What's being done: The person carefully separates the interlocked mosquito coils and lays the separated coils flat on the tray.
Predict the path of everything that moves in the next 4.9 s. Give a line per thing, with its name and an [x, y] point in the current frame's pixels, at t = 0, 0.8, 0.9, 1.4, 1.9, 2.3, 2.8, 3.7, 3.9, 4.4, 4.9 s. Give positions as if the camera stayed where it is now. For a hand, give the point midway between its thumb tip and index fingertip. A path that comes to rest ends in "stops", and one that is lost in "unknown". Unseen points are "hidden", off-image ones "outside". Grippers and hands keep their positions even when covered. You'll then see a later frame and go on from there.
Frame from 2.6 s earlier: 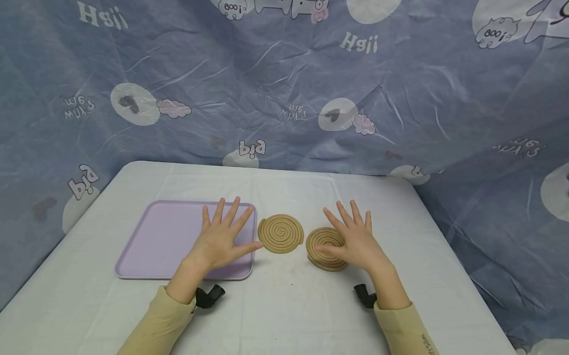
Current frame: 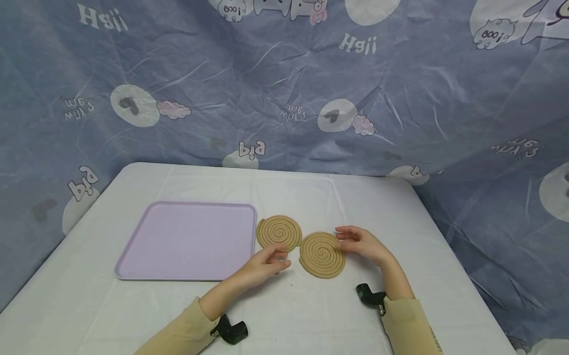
tan interlocked double mosquito coil: [323, 254] [323, 257] [322, 257] [311, 254] [302, 246] [294, 236] [289, 236] [290, 235] [289, 237] stops
left hand: [295, 255] [294, 254] [294, 254] [292, 249] [284, 243] [278, 231] [273, 229] [274, 224] [279, 228] [290, 228] [288, 225]
right hand: [343, 238] [344, 241] [344, 240] [333, 240] [326, 235] [320, 224] [315, 226] [313, 225] [309, 227] [298, 228] [294, 227]

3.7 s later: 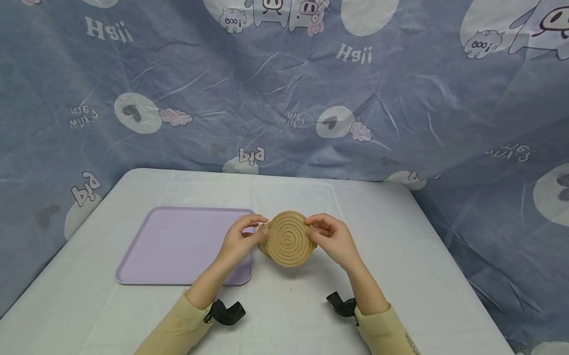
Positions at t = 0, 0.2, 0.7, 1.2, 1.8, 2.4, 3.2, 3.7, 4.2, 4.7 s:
left hand: [274, 227] [279, 231] [289, 231] [287, 228] [289, 232] [287, 232] [289, 237] stops
right hand: [312, 228] [308, 230] [298, 231] [293, 230] [294, 232] stops

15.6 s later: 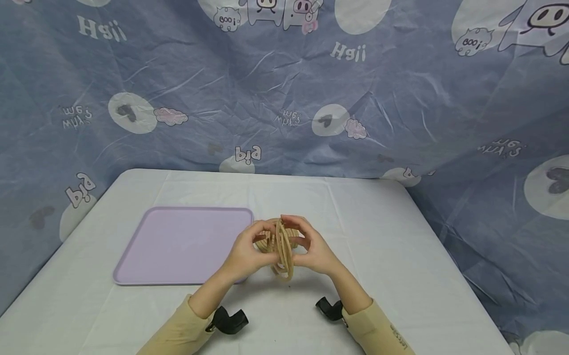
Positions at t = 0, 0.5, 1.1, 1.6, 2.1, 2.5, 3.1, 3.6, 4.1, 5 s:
left hand: [286, 244] [277, 239] [267, 237] stops
right hand: [290, 235] [297, 232] [302, 226] [303, 238] stops

